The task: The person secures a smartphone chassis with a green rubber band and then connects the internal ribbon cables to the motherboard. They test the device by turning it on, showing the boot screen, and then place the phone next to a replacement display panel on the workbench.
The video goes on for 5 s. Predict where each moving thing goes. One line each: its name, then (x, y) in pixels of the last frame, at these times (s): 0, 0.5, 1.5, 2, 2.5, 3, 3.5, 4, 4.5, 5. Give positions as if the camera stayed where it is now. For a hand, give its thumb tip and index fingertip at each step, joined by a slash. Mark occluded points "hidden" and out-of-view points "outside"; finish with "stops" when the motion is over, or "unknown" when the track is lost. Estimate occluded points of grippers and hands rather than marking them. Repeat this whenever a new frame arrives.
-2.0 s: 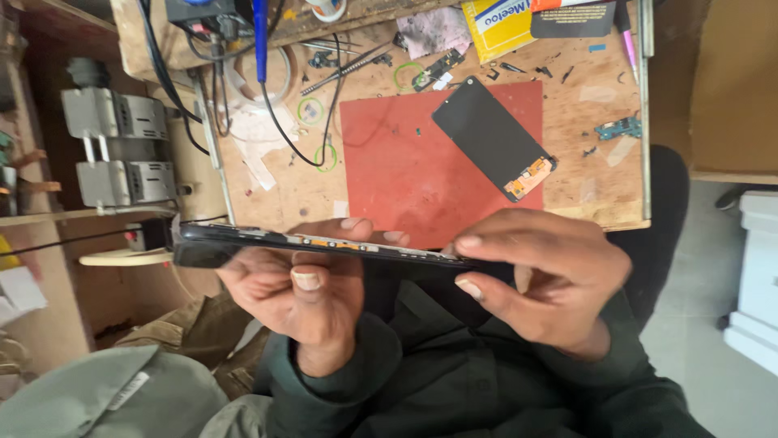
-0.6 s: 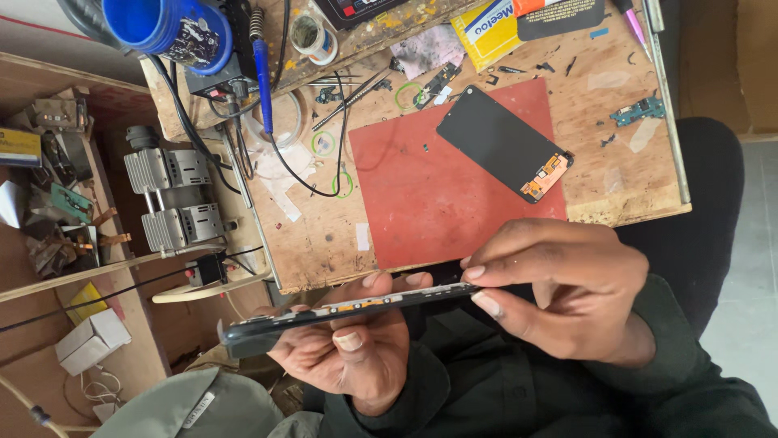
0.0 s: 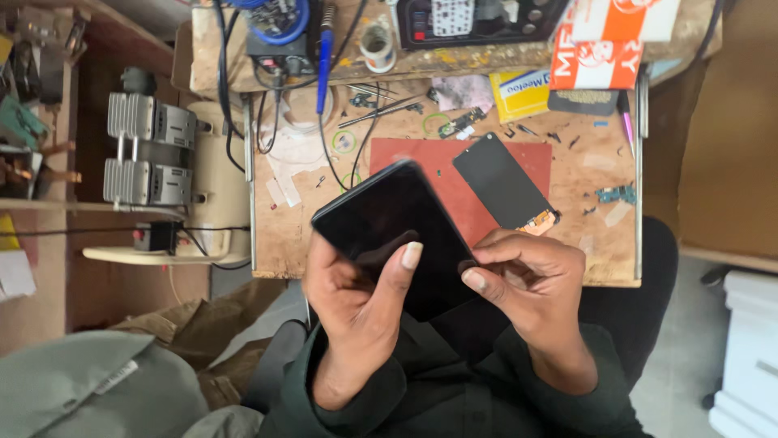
smartphone chassis with exposed battery: (401, 243) (421, 231) (275, 271) (281, 274) (368, 250) (326, 299) (395, 283) (364, 280) (406, 319) (412, 300)
green rubber band: (438, 124) (438, 124) (420, 102) (397, 137) (390, 226) (500, 219) (415, 278) (428, 256) (431, 304) (440, 272)
left hand: (411, 249)/(375, 205) (414, 244)/(393, 218) (261, 264)/(285, 249) (272, 274)/(283, 255) (356, 232)/(370, 224) (314, 297)/(337, 288) (385, 280)/(373, 253) (357, 271)/(353, 245) (402, 322)/(416, 285) (399, 294)/(407, 271)
right hand: (469, 273)/(474, 255) (449, 275)/(450, 256) (432, 114)/(427, 105) (410, 138)/(406, 135) (404, 227)/(400, 229) (659, 227)/(580, 223) (489, 380)/(440, 299) (659, 221)/(632, 268) (536, 276)/(433, 227) (467, 353)/(434, 253)

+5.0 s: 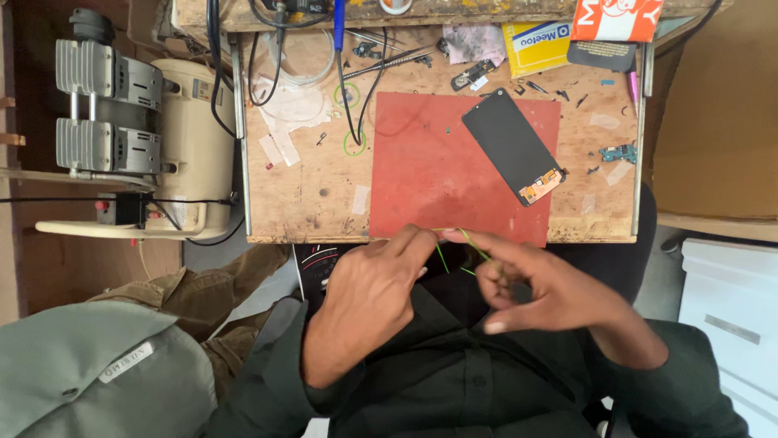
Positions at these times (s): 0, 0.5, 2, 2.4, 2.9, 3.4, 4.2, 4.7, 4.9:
smartphone chassis with exposed battery: (432, 277) (423, 265) (444, 260) (440, 237) (438, 235) (440, 237) (448, 262) (464, 275) (469, 276)
green rubber band: (459, 249) (438, 250) (452, 234) (439, 205) (438, 198) (435, 197) (469, 239) (473, 257) (478, 259)
left hand: (417, 271)/(429, 247) (409, 264)/(406, 239) (443, 255)/(438, 229) (425, 231)/(420, 209) (402, 211)/(408, 229) (401, 217)/(407, 230) (457, 234)/(462, 210) (453, 236)/(455, 237) (469, 244)/(463, 230)
right hand: (489, 331)/(452, 230) (468, 281)/(460, 279) (494, 233)/(501, 231) (453, 263)/(453, 235) (454, 260)/(450, 234) (462, 266)/(459, 235) (469, 280)/(474, 245) (472, 291)/(480, 259) (473, 293)/(480, 261)

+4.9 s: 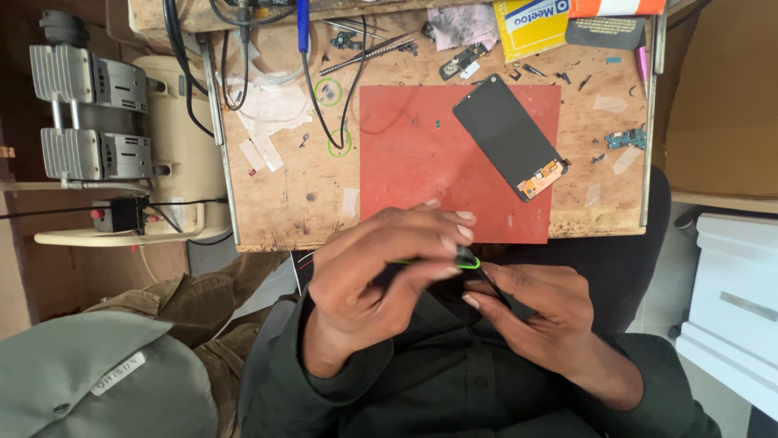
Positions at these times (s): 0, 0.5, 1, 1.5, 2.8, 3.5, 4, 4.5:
smartphone chassis with exposed battery: (459, 282) (455, 277) (470, 254) (430, 266) (454, 270) (453, 270) (463, 276) (471, 273)
green rubber band: (469, 264) (465, 254) (460, 251) (397, 321) (427, 315) (427, 313) (434, 316) (445, 303)
left hand: (454, 254)/(446, 241) (449, 244)/(443, 231) (401, 239)/(433, 210) (421, 269)/(436, 256) (437, 247)/(439, 266) (439, 239)/(444, 271) (445, 242)/(439, 274) (455, 257)/(450, 271)
right hand: (468, 294)/(475, 261) (468, 290)/(475, 259) (524, 248)/(514, 234) (465, 285)/(442, 273) (478, 240)/(479, 226) (477, 247)/(478, 236) (477, 253)/(480, 208) (479, 257)/(484, 235)

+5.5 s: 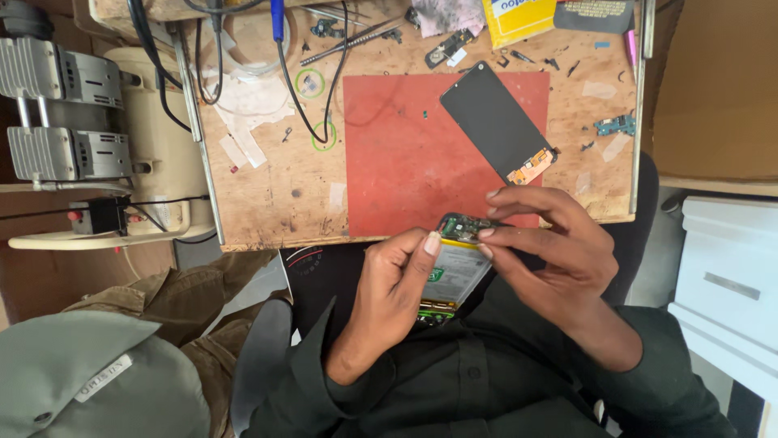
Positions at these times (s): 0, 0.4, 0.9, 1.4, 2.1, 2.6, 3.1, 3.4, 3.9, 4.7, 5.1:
smartphone chassis with exposed battery: (455, 270) (451, 273) (451, 271) (452, 272) (452, 273) (459, 277) (454, 273) (452, 270) (449, 269) (452, 286) (437, 300)
green rubber band: (436, 314) (435, 321) (435, 320) (436, 321) (437, 319) (434, 324) (432, 321) (431, 319) (430, 320) (397, 336) (382, 344)
left hand: (436, 238)/(439, 263) (428, 235)/(438, 261) (428, 235)/(442, 254) (431, 237)/(448, 253) (434, 239)/(451, 253) (443, 242)/(450, 263) (434, 238)/(446, 259) (431, 233)/(441, 254) (437, 236)/(447, 254) (464, 257)/(453, 266) (462, 273)/(439, 279)
right hand: (483, 239)/(488, 225) (477, 251)/(479, 238) (471, 248)/(478, 224) (480, 239)/(484, 215) (467, 246)/(472, 229) (471, 235)/(462, 211) (472, 243)/(468, 207) (480, 231)/(480, 218) (473, 251)/(470, 237) (480, 235)/(469, 226) (485, 252)/(474, 240)

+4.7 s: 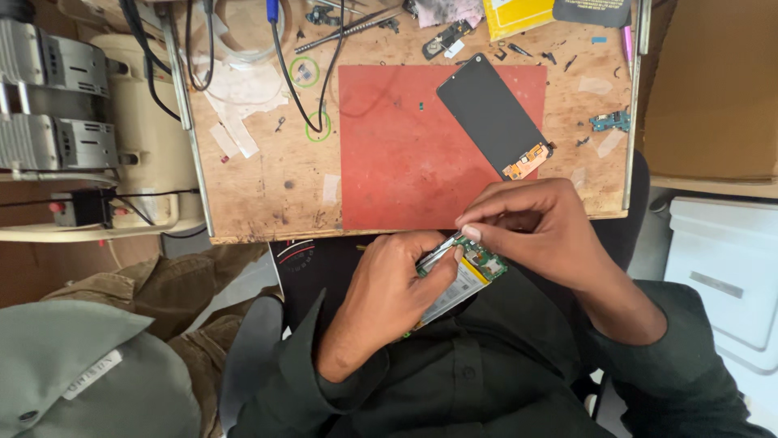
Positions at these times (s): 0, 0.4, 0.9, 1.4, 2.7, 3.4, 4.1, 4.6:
smartphone chassis with exposed battery: (447, 282) (431, 297) (431, 296) (432, 295) (451, 273) (477, 257) (451, 241) (438, 215)
green rubber band: (391, 333) (376, 340) (374, 341) (377, 342) hidden (443, 283) (438, 310) (455, 284)
left hand: (459, 252)/(448, 262) (457, 269)/(434, 275) (457, 268)/(437, 269) (458, 266)/(438, 266) (454, 258)/(447, 256) (455, 251)/(453, 238) (417, 217)/(444, 230) (392, 206)/(425, 212)
right hand: (476, 232)/(465, 222) (480, 249)/(469, 237) (477, 252)/(467, 240) (477, 251)/(465, 243) (483, 243)/(466, 213) (477, 249)/(487, 227) (481, 262)/(473, 223) (450, 284)/(456, 206)

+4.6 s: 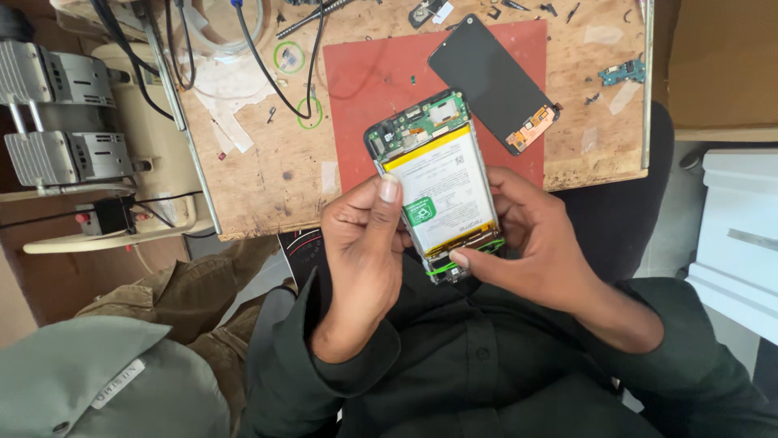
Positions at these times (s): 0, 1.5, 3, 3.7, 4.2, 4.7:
smartphone chassis with exposed battery: (438, 187) (493, 240) (435, 216) (430, 222) (408, 234) (399, 227)
green rubber band: (462, 258) (507, 190) (426, 203) (417, 185) (391, 188) (380, 185)
black replacement display panel: (494, 84) (494, 84) (502, 77) (563, 53) (536, 60) (517, 59)
left hand: (387, 183)/(423, 186) (479, 262)/(492, 222) (447, 228)/(435, 203) (440, 237)/(453, 184) (410, 244)/(430, 181) (399, 234)/(418, 177)
right hand: (458, 258)/(458, 176) (531, 207)/(530, 129) (512, 143)/(548, 57) (549, 134)/(574, 40) (523, 151)/(558, 47) (509, 153)/outside

